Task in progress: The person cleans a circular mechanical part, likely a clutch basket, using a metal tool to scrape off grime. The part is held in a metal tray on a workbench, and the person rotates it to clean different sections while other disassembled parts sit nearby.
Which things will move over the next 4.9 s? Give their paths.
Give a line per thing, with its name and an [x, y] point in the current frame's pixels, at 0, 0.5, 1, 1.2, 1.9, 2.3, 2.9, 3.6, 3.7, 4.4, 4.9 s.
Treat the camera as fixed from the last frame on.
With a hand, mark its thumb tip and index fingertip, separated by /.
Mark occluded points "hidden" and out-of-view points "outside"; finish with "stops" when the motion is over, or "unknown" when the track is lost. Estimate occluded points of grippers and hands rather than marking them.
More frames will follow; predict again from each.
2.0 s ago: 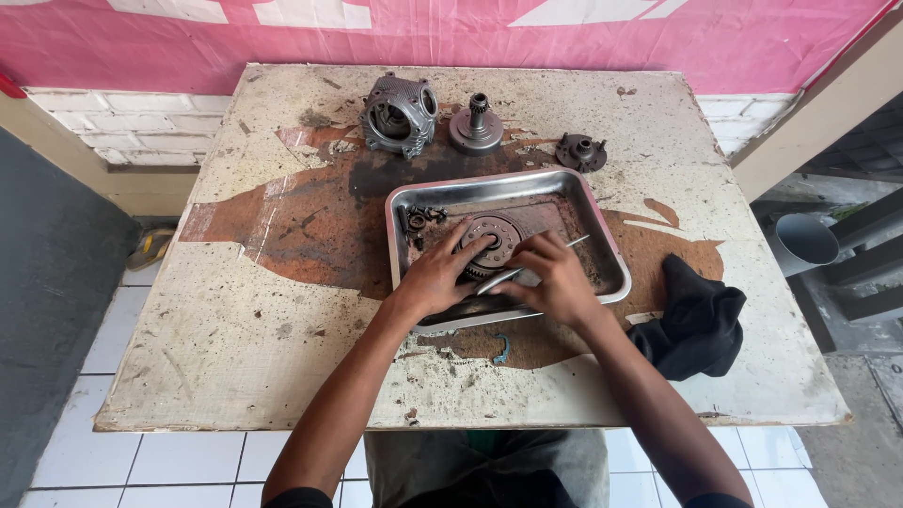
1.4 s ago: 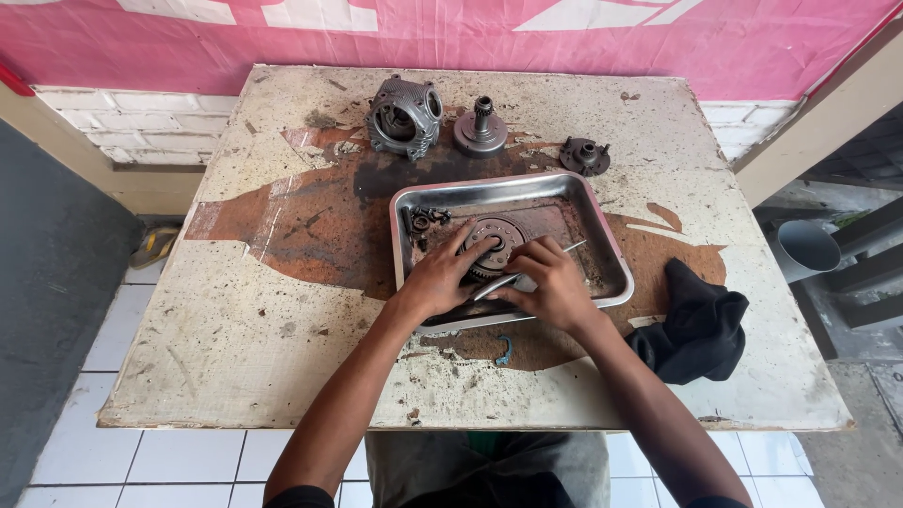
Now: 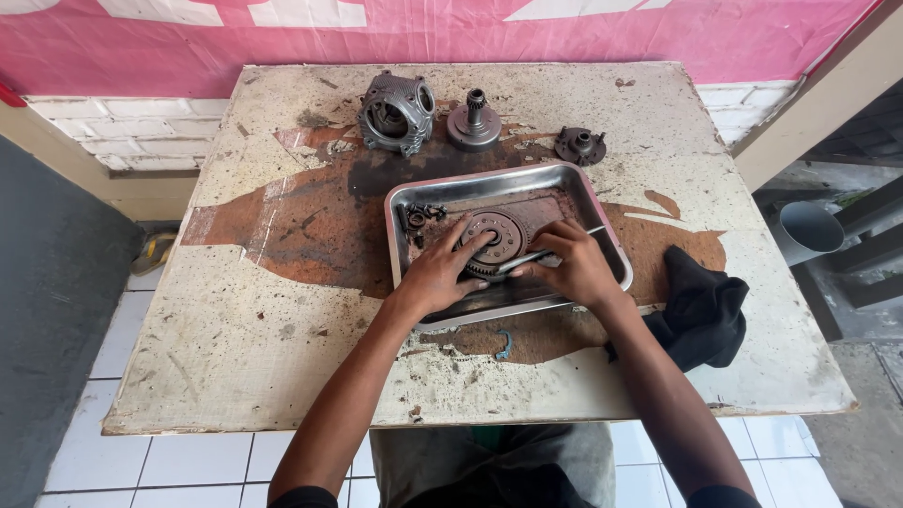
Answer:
slim metal scraping tool: [546, 251] [529, 262] [518, 267] [548, 247] [549, 248] [543, 249] [539, 254] [557, 244] [535, 256] [517, 267] [528, 264]
right hand: [514, 271]/[530, 253] [498, 282]/[515, 262] [488, 290]/[502, 270] [519, 266]/[532, 251] [519, 266]/[534, 249] [514, 267]/[525, 250] [511, 276]/[519, 258] [530, 263]/[540, 246] [508, 276]/[518, 258] [490, 288]/[503, 269] [500, 283]/[514, 267]

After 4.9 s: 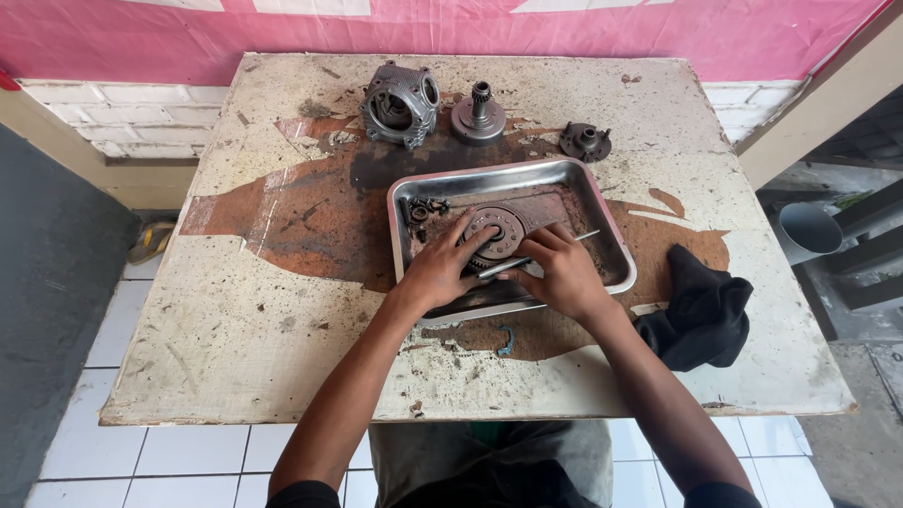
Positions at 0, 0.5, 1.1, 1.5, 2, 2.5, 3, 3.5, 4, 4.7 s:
slim metal scraping tool: [532, 257] [543, 249] [531, 253] [560, 241] [557, 239] [557, 240] [544, 248] [532, 254] [533, 253] [547, 242]
right hand: [504, 276]/[518, 260] [514, 268]/[528, 251] [502, 273]/[515, 255] [531, 260]/[543, 243] [528, 257]/[539, 239] [528, 258]/[538, 242] [512, 268]/[525, 248] [500, 274]/[515, 254] [500, 272]/[515, 252] [515, 260]/[529, 244]

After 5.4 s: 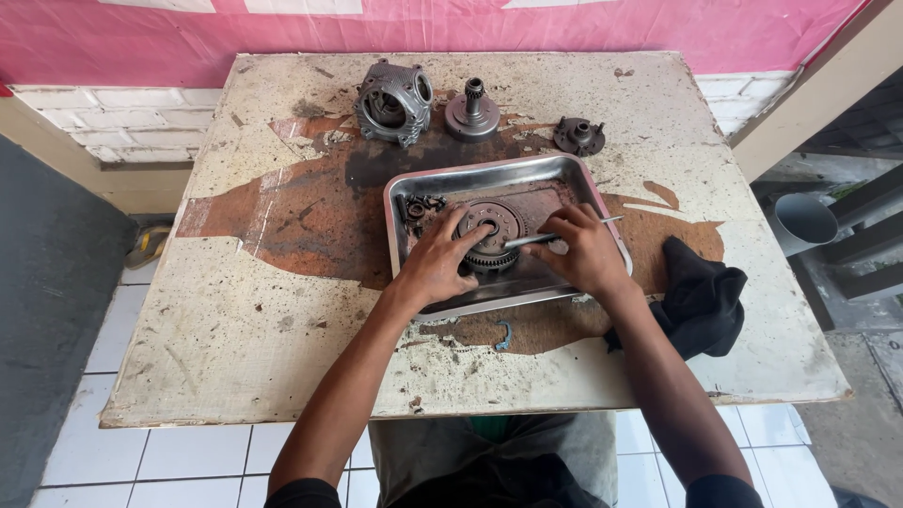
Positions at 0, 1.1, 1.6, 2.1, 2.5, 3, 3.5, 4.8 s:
slim metal scraping tool: [556, 234] [557, 236] [556, 231] [535, 243] [536, 244] [536, 245] [545, 237] [545, 238]
left hand: [471, 277]/[489, 226] [470, 276]/[489, 226] [469, 276]/[487, 225] [469, 277]/[488, 225] [470, 278]/[489, 227] [488, 278]/[490, 227] [491, 271]/[486, 226] [472, 251]/[483, 235]
right hand: [524, 250]/[538, 236] [529, 253]/[536, 235] [528, 247]/[539, 233] [505, 261]/[516, 246] [507, 260]/[519, 247] [504, 261]/[517, 245] [514, 247]/[526, 237] [515, 250]/[527, 238]

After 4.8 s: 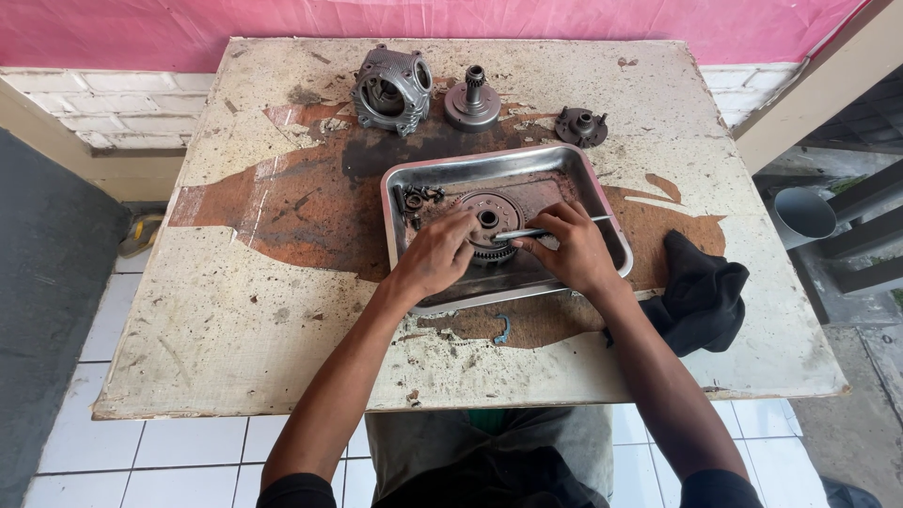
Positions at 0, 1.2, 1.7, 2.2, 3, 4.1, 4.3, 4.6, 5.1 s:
slim metal scraping tool: [546, 230] [549, 228] [549, 229] [550, 229] [513, 245] [533, 228] [554, 224] [524, 238] [514, 241]
left hand: [471, 243]/[482, 226] [486, 267]/[489, 221] [472, 263]/[480, 225] [462, 224]/[471, 223] [466, 270]/[489, 218] [477, 260]/[488, 215] stops
right hand: [515, 242]/[527, 230] [516, 236]/[530, 228] [516, 238]/[531, 228] [516, 239]/[531, 227] [481, 263]/[497, 247] [494, 247]/[517, 230] [511, 244]/[535, 228] [485, 263]/[507, 244] [477, 263]/[501, 245]

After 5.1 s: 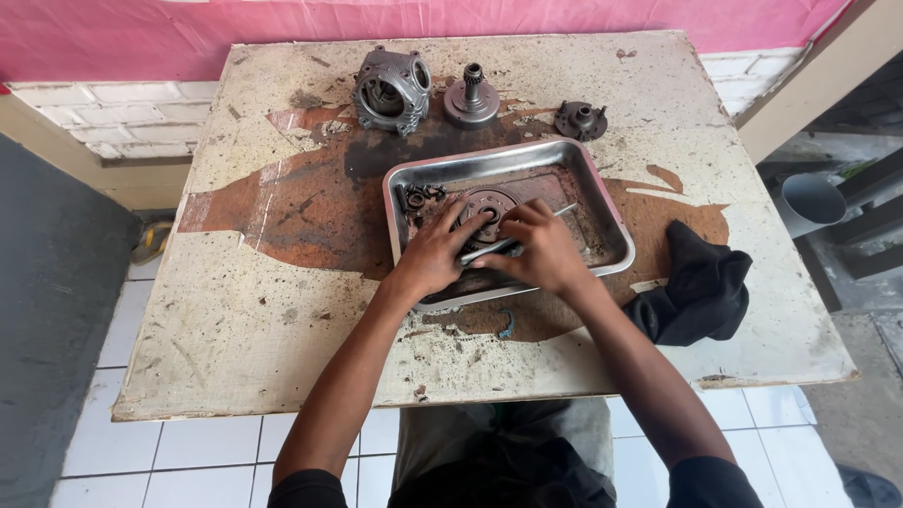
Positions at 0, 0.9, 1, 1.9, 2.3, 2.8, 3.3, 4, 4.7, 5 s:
slim metal scraping tool: [515, 237] [538, 229] [510, 239] [558, 216] [534, 228] [520, 233] [518, 236] [539, 224] [551, 213] [516, 233]
right hand: [478, 260]/[502, 241] [498, 248]/[522, 232] [475, 262]/[498, 242] [518, 234]/[542, 219] [499, 252]/[518, 234] [483, 258]/[503, 237] [480, 264]/[500, 240] [499, 245]/[519, 226] [511, 232]/[535, 216] [479, 257]/[502, 235]

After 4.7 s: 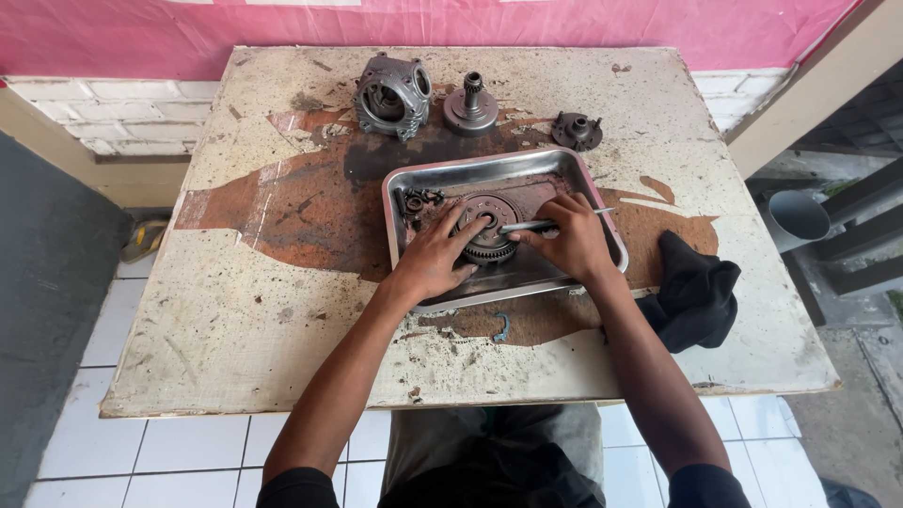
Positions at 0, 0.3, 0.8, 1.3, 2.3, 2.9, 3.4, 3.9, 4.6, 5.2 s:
slim metal scraping tool: [552, 222] [517, 240] [513, 248] [525, 242] [547, 235] [548, 227] [545, 229] [535, 234] [563, 223] [561, 225]
right hand: [512, 239]/[535, 224] [480, 262]/[502, 241] [478, 270]/[498, 248] [487, 266]/[506, 245] [511, 257]/[532, 238] [510, 249]/[534, 231] [507, 248]/[530, 231] [498, 258]/[519, 238] [526, 241]/[547, 226] [523, 242]/[544, 226]

